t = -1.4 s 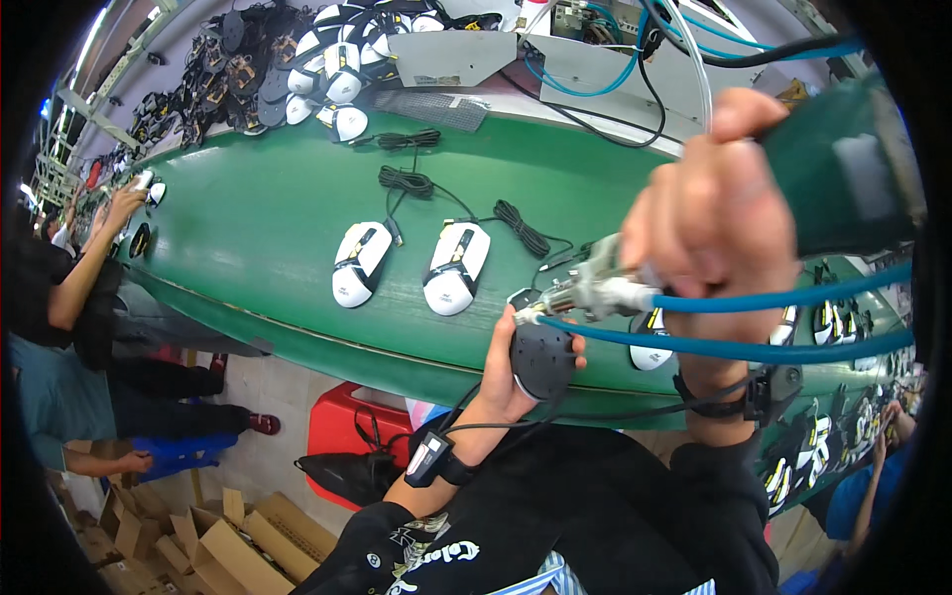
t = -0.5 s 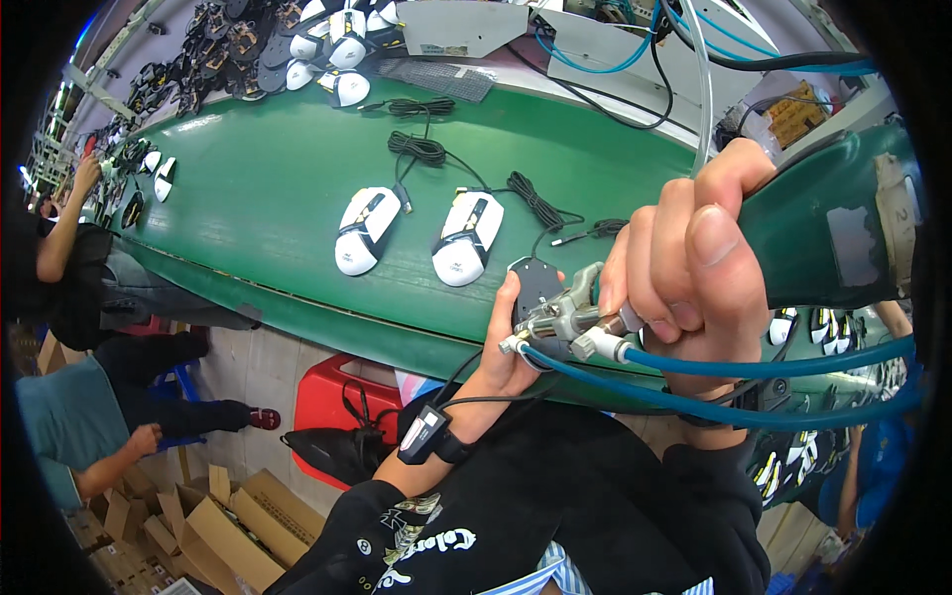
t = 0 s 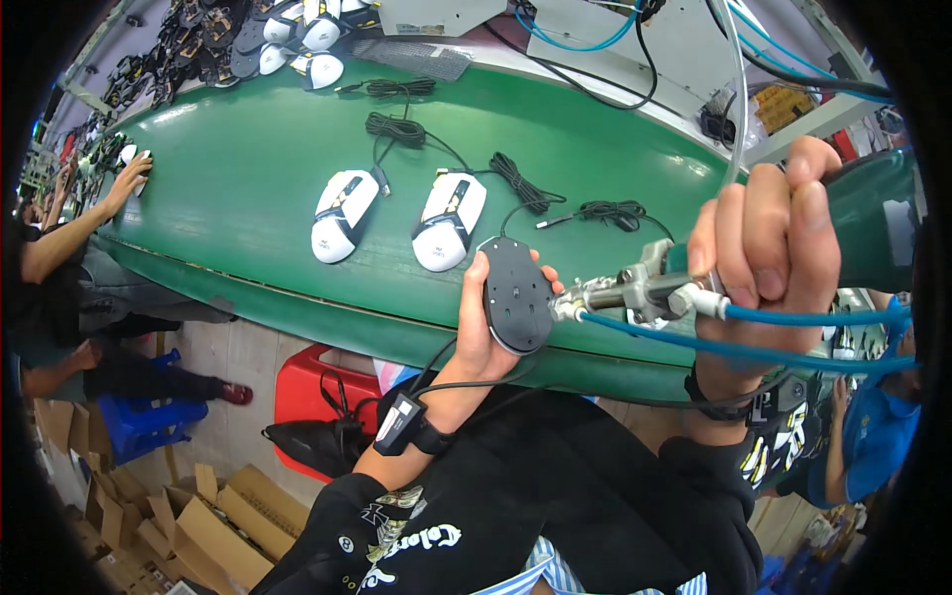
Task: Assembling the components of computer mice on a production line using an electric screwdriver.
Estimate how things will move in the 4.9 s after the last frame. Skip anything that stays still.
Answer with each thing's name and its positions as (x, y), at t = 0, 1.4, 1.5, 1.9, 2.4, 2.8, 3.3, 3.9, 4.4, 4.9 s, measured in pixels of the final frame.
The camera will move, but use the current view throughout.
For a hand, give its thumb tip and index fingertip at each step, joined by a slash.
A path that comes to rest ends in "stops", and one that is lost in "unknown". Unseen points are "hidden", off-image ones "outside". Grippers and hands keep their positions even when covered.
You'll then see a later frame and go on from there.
green electric screwdriver: (803, 238) (687, 386) (684, 383) (688, 374) (824, 365) (861, 239) (851, 227) (766, 36) (672, 49) (669, 54)
white wired mouse with black base: (515, 295) (532, 302) (533, 301) (539, 299) (614, 273) stops
white wired mouse with black base: (448, 220) (448, 220) (448, 220) (448, 220) (481, 205) (516, 188) (656, 224) stops
white wired mouse with black base: (344, 214) (344, 214) (344, 214) (344, 214) (344, 214) (361, 208) (382, 201) (452, 251) (461, 256) (461, 259)
left hand: (475, 251)/(534, 255) (482, 257)/(534, 260) (481, 256)/(535, 259) (508, 251)/(544, 252) (495, 246)/(468, 167) (403, 159)/(458, 160) (399, 229)/(354, 171) (395, 212)/(459, 208) (418, 213)/(479, 218) (416, 215)/(479, 213)
right hand: (812, 184)/(788, 156) (822, 423)/(836, 372) (815, 418)/(831, 368) (833, 432)/(841, 380) (866, 350)/(859, 332) (849, 194)/(843, 191) (827, 189)/(827, 145) outside/(713, 3) outside outside/(572, 30)

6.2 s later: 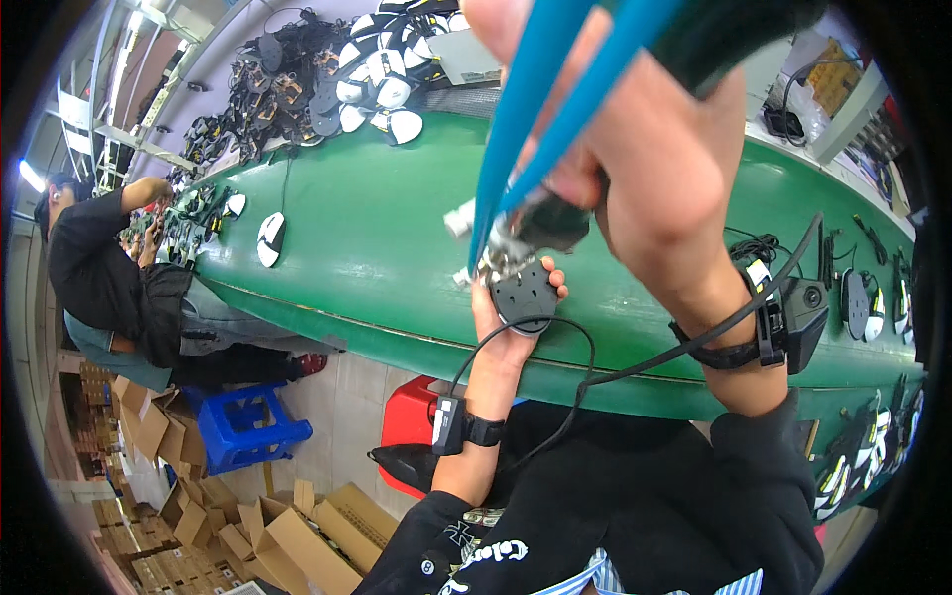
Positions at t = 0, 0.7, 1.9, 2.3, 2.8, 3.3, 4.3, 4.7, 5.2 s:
green electric screwdriver: (640, 82) (608, 127) (736, 109) (682, 159) (697, 167) (697, 164) (899, 244) (877, 273) (873, 274)
white wired mouse with black base: (522, 293) (527, 302) (512, 283) (505, 284) (508, 274) (510, 273) (604, 260) stops
white wired mouse with black base: hidden hidden hidden hidden hidden hidden (349, 59) (375, 40) outside
left hand: (481, 262)/(525, 244) (475, 270)/(518, 248) (464, 259)/(510, 242) (456, 255)/(504, 235) (460, 254)/(506, 235) (462, 251)/(510, 234) (361, 59)/(345, 41) (384, 50)/(383, 15) outside/(318, 1)
right hand: (478, 3)/(488, 5) (471, 153)/(504, 124) (604, 64)/(607, 64) (558, 151)/(572, 122) (582, 141)/(588, 118) (570, 182)/(593, 156) (864, 201)/(868, 200) (867, 262)/(875, 240) (857, 238)/(860, 242)

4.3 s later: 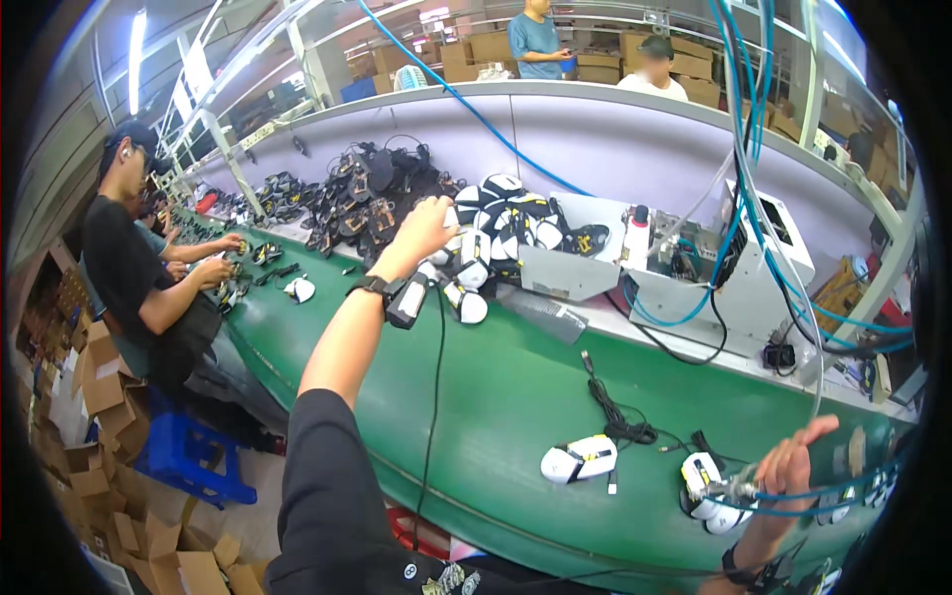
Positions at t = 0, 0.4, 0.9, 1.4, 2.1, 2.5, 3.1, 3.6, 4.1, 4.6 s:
green electric screwdriver: (826, 464) (812, 481) (799, 487) (787, 500) (696, 416) (673, 413) (665, 409) (651, 401) (652, 432) (630, 446)
white wired mouse with black base: (446, 223) (468, 206) (448, 149) (494, 297) (547, 492) (545, 493) (545, 487) (543, 491) (534, 480) (534, 482)
left hand: (456, 228)/(449, 205) (472, 220)/(483, 185) (455, 155)/(439, 148) (491, 294)/(509, 277) (524, 456)/(569, 465) (525, 456)/(571, 471) (521, 452)/(565, 463) (519, 452)/(564, 466) (508, 445)/(553, 453) (504, 447)/(550, 445)
right hand: (800, 442)/(808, 437) (803, 476)/(818, 456) (792, 465)/(796, 466) (749, 476)/(775, 450) (638, 401)/(649, 394) (616, 402)/(633, 389) (617, 377)/(621, 356) (594, 381)/(601, 374) (611, 398)/(612, 368) (573, 425)/(589, 411)

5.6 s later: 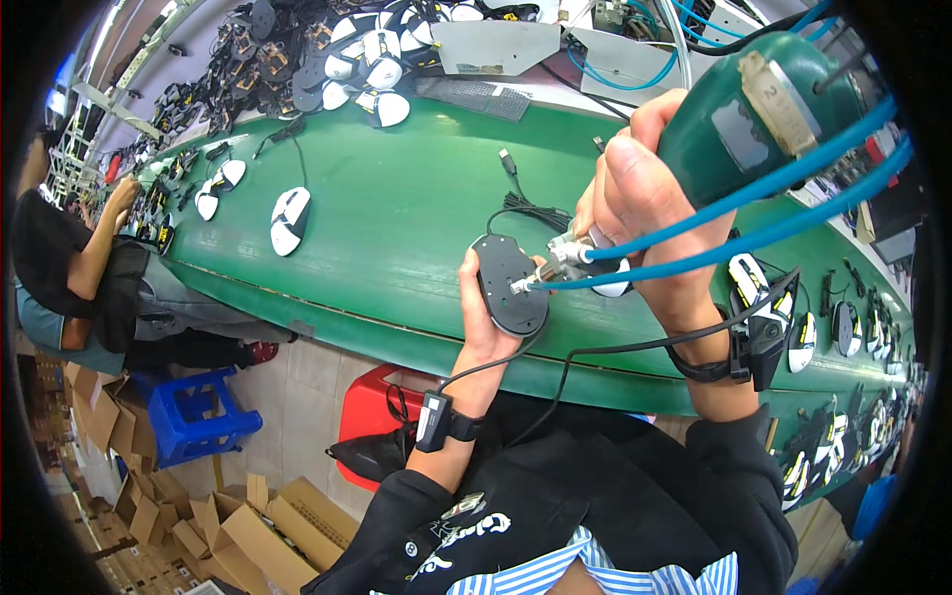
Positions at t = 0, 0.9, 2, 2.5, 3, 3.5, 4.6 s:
green electric screwdriver: (699, 156) (718, 183) (861, 292) (846, 294) (829, 295) (836, 328) (835, 261)
white wired mouse with black base: (510, 284) (509, 276) (608, 272) stops
white wired mouse with black base: hidden hidden (383, 41) (359, 37) outside outside (457, 131)
left hand: (461, 251)/(513, 234) (459, 246)/(511, 240) (395, 52)/(372, 33) (363, 52)/(348, 32) outside outside (448, 109)/(466, 113)
right hand: (611, 147)/(620, 132) (625, 151)/(637, 137) (841, 257)/(840, 238) (826, 263)/(831, 267) (783, 257)/(808, 263) (795, 283)/(816, 288) (795, 243)/(809, 220)

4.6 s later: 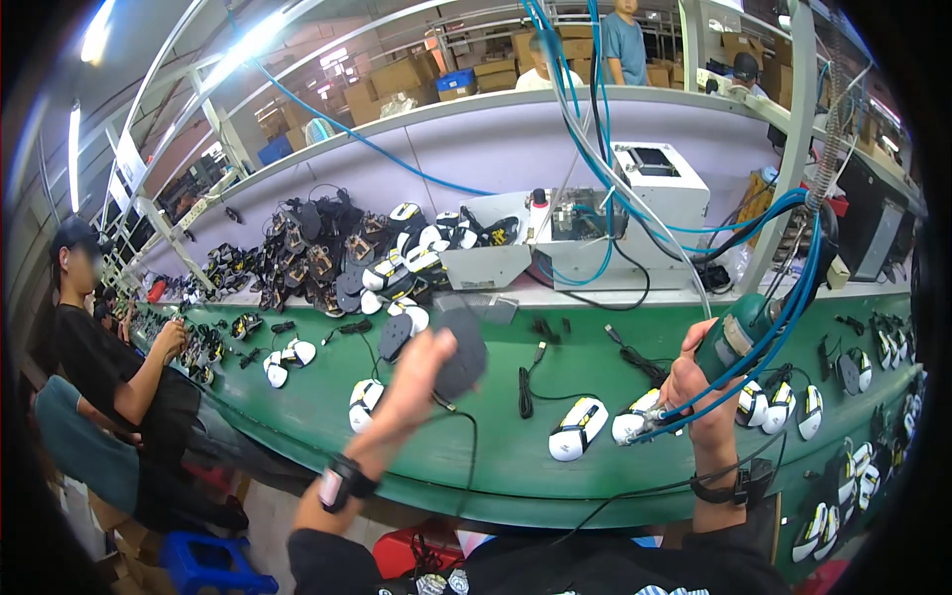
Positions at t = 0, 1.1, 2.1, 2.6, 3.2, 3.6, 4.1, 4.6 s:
green electric screwdriver: (721, 357) (604, 338) (585, 340) (595, 353) (657, 372) (651, 384) (642, 391) (626, 412)
white wired mouse with black base: (457, 347) (530, 461) (525, 459) (533, 470) (540, 455) (541, 462) (538, 458) (523, 456)
left hand: (449, 335)/(463, 332) (524, 448)/(555, 440) (508, 442)/(549, 438) (518, 451)/(559, 448) (517, 437)/(557, 426) (517, 442)/(550, 436) (513, 438)/(551, 432) (501, 436)/(540, 430)
right hand: (678, 364)/(692, 341) (562, 327)/(562, 327) (548, 325)/(546, 329) (545, 358)/(555, 357) (627, 350)/(626, 350) (613, 368)/(616, 371) (603, 374)/(612, 378) (632, 384)/(612, 383)

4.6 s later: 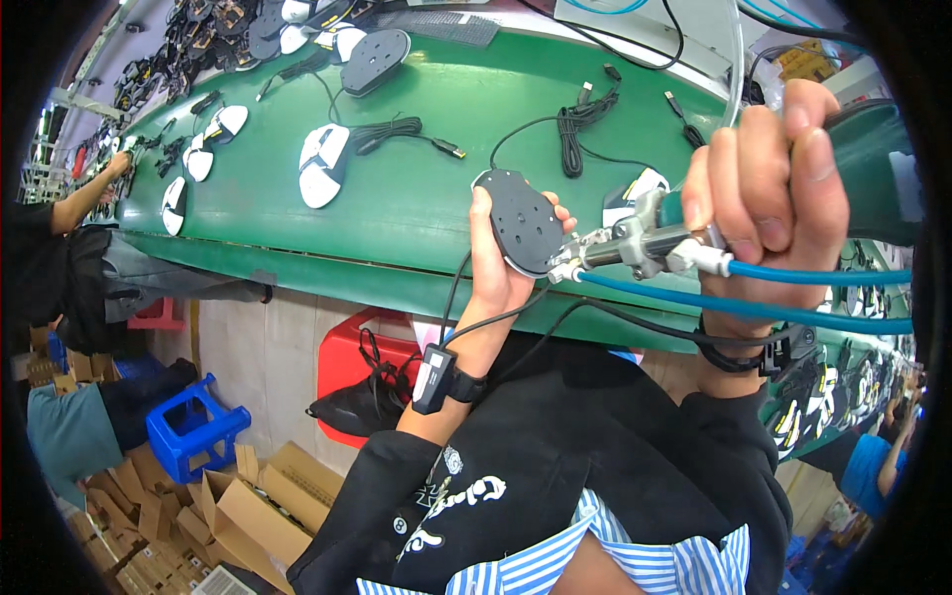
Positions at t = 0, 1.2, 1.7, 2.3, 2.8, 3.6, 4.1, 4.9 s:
green electric screwdriver: (803, 190) (771, 186) (821, 180) (740, 95) (854, 187) (890, 278) (874, 248) (864, 129)
white wired mouse with black base: (522, 223) (513, 220) (502, 218) (505, 220) (509, 203) (702, 224) stops
white wired mouse with black base: (342, 42) (342, 42) (342, 42) (342, 42) (342, 42) (425, 57) (381, 4) (591, 216)
left hand: (470, 189)/(527, 186) (462, 186)/(520, 187) (452, 186)/(512, 183) (457, 183)/(517, 184) (482, 171)/(511, 168) (418, 66)/(453, 19) (383, 4)/outside (593, 219)/(600, 205)
right hand: (824, 140)/(792, 117) (770, 120)/(750, 132) unknown

